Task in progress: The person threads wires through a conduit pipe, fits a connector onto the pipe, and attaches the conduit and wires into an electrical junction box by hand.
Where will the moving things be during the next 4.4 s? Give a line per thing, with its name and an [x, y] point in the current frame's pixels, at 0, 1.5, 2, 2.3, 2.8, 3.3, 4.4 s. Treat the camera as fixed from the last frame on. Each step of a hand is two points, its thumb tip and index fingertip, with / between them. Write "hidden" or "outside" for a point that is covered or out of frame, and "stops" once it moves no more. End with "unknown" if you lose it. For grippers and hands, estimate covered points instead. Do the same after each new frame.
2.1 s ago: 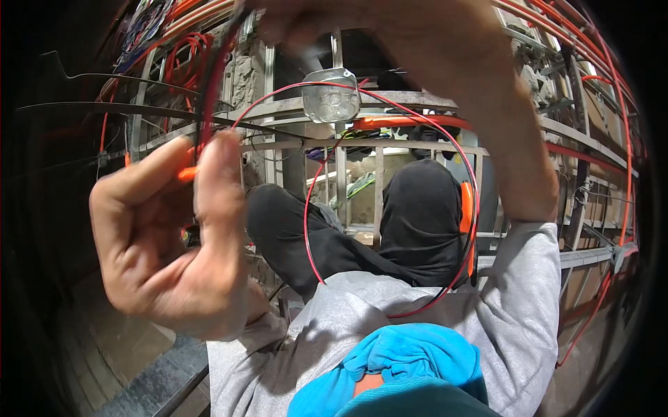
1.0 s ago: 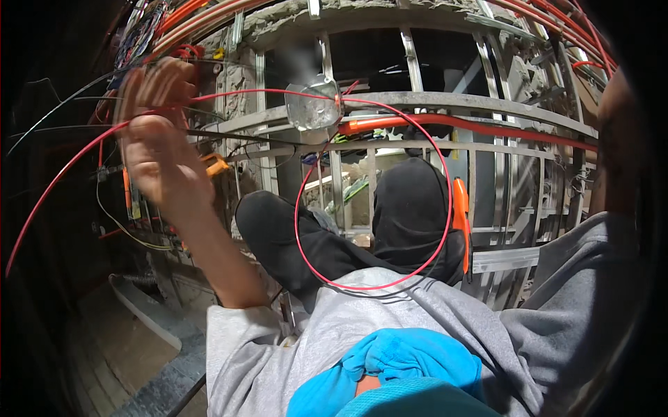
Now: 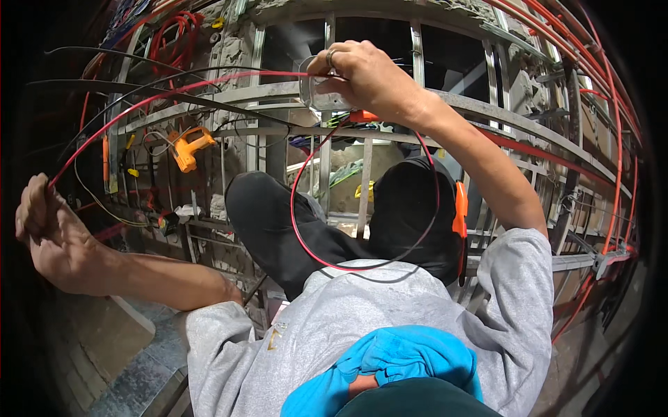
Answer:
red and black wire pair: [240, 74] [262, 114] [260, 108] [265, 102] [328, 72] [370, 94] [341, 79]
octagonal metal junction box: [322, 85] [323, 79] [340, 79] [341, 85] [330, 84] stops
orange conduit pipe with connector: [496, 140] [496, 140] [496, 140] [496, 140] [480, 125] [496, 148] [501, 145]
left hand: [25, 213]/[29, 225] [138, 247]/[139, 249] [332, 92]/[339, 55] [337, 89]/[342, 63] [308, 70]/[315, 61] [296, 77]/[314, 62] [308, 88]/[306, 71]
right hand: [318, 90]/[312, 71] [343, 84]/[329, 76] [340, 90]/[338, 80] [375, 97]/[368, 74] [371, 124]/[369, 96] [396, 135]/[385, 132] [363, 85]/[367, 88]

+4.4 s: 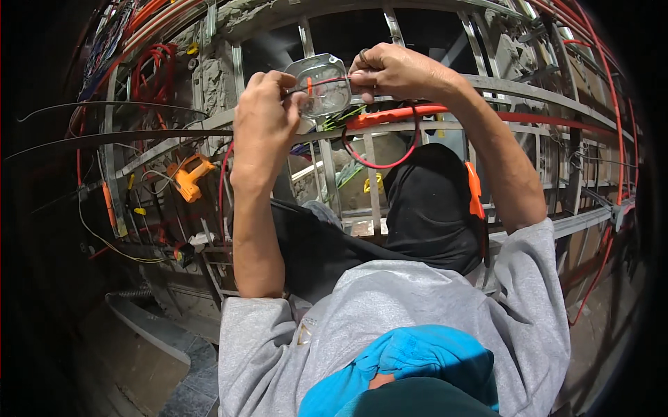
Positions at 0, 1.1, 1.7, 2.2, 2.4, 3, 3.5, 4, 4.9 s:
red and black wire pair: [329, 80] [324, 82] [350, 78] [351, 80] [342, 79] [332, 82] [309, 95] [307, 98] [261, 119]
orange conduit pipe with connector: [475, 113] [475, 113] [475, 113] [490, 119] [488, 120] [498, 125] [490, 84] [484, 72] [474, 93]
small orange connector locknut: [309, 87] hidden hidden [333, 72] [320, 71] [322, 93] [322, 93] [322, 93] hidden
left hand: [297, 96]/[290, 79] [308, 95]/[304, 82] [340, 82]/[334, 74] [321, 78]/[327, 67] [315, 75]/[310, 69] [302, 91]/[295, 83] [296, 103]/[287, 100] [293, 103]/[284, 103] [333, 91]/[332, 78]
right hand: [352, 82]/[357, 84] [354, 66]/[359, 75] [366, 74]/[365, 84] [374, 152]/[362, 107] [368, 162]/[362, 124] [375, 163]/[401, 134] [369, 97]/[396, 72] [366, 79]/[315, 51] [362, 100]/[341, 87]

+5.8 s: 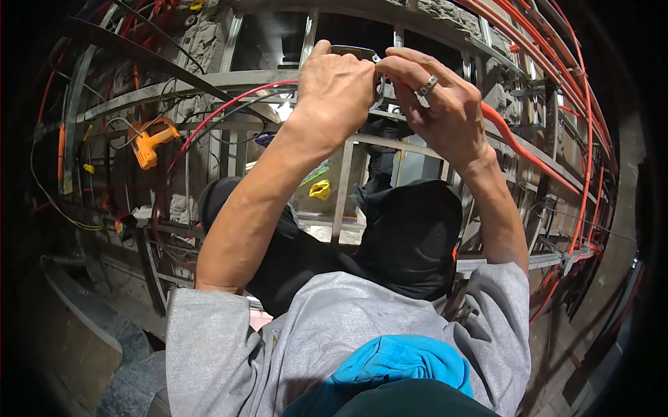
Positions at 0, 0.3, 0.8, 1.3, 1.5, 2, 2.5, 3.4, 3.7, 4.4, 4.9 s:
red and black wire pair: [273, 87] [272, 104] [254, 112] [236, 142] [199, 168] [294, 95] [290, 101] [386, 84] [387, 81] [392, 82] [392, 87]
octagonal metal junction box: [351, 71] [369, 74] [355, 77] [356, 79] [355, 79] [352, 77] [353, 79] [366, 89] [366, 90] [372, 89] [372, 93]
orange conduit pipe with connector: [499, 123] [498, 130] [489, 123] [486, 123] [485, 125] [490, 126] [490, 132] [495, 134] [495, 135] [485, 127] [486, 128]
left hand: [359, 90]/[354, 95] [362, 95]/[361, 94] [337, 89]/[337, 79] [336, 86]/[336, 76] [335, 85]/[338, 64] [276, 52]/[255, 56] [239, 66]/[231, 73] [363, 117]/[393, 57] [358, 111]/[383, 65] [361, 109]/[392, 63] [359, 108]/[392, 63]
right hand: [398, 87]/[383, 64] [414, 91]/[395, 69] [385, 99]/[380, 78] [389, 105]/[379, 84] [384, 108]/[377, 87] [379, 98]/[394, 64] [380, 104]/[391, 68] [382, 115]/[396, 73] [378, 115]/[392, 72] [381, 108]/[397, 76] [382, 110]/[396, 67]

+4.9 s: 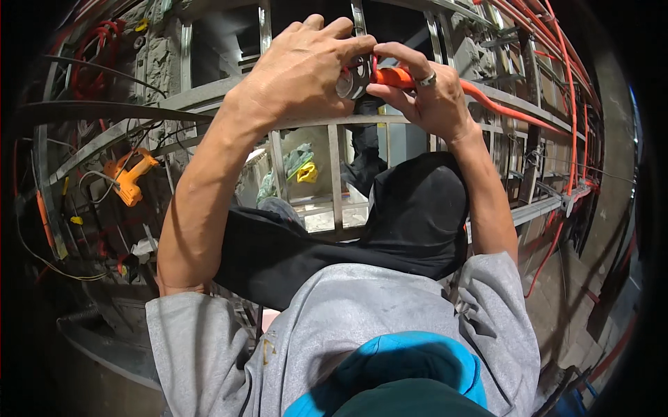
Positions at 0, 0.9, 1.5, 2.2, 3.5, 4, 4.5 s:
red and black wire pair: [374, 67] [347, 67] [352, 77] hidden [305, 80] [289, 88] [284, 88]
octagonal metal junction box: [352, 76] [331, 68] [351, 78] [363, 77] [354, 69] [342, 71] [339, 66]
orange conduit pipe with connector: [482, 98] [489, 101] [497, 112] [494, 76] [488, 57] [483, 54] [463, 44]
left hand: [342, 95]/[369, 41] [337, 100]/[359, 50] [366, 107]/[372, 65] [405, 56]/[385, 44] [393, 57]/[367, 63] [386, 59]/[361, 57] [382, 49]/[360, 49]
right hand: [369, 94]/[377, 47] [357, 98]/[360, 54] [438, 95]/[449, 80] [485, 73]/[490, 71] unknown

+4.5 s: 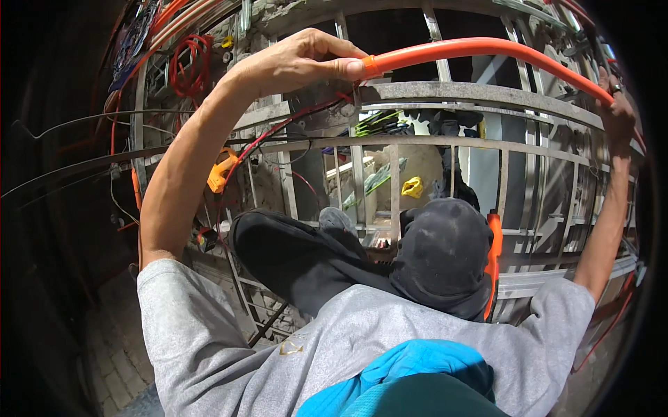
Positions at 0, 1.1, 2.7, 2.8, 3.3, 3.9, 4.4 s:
red and black wire pair: [284, 124] [240, 164] [262, 148] [261, 146] [253, 142] [241, 148] [246, 154]
orange conduit pipe with connector: [504, 47] [510, 72] [499, 112] [493, 104] [484, 92] [483, 112] [492, 105]
small orange connector locknut: hidden [342, 95] hidden hidden [312, 109] [299, 114] [299, 114]
left hand: [363, 75]/[370, 73] [326, 105]/[335, 97] [339, 105]/[336, 101] [336, 108]/[334, 102] [329, 110]/[330, 101] [314, 121]/[325, 100] [320, 116]/[351, 85]
right hand: [604, 83]/[605, 70] [591, 96]/[592, 97] [403, 107]/[344, 104] [396, 100]/[341, 89] [405, 75]/[340, 65] [396, 110]/[343, 94] [403, 89]/[341, 65]

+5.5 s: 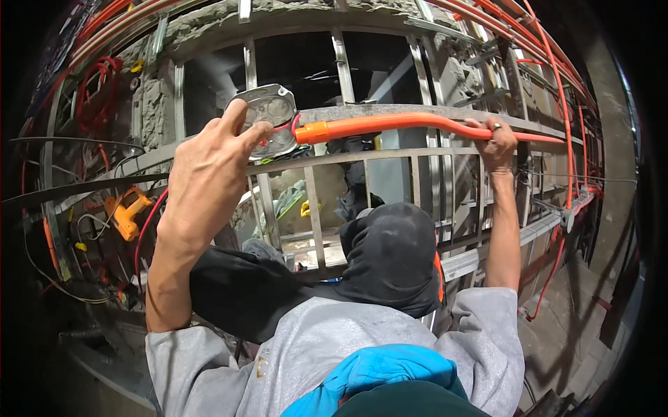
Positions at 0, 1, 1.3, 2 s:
red and black wire pair: [157, 206] [209, 152] stops
orange conduit pipe with connector: [438, 121] [434, 104] [435, 96] [432, 89]
left hand: [233, 160]/[266, 126] [296, 134]/[304, 109] [305, 130]/[316, 104] [310, 127]/[317, 102]
right hand: [472, 120]/[488, 129] [497, 102]/[512, 121] [504, 92]/[517, 114] [515, 93]/[518, 93]

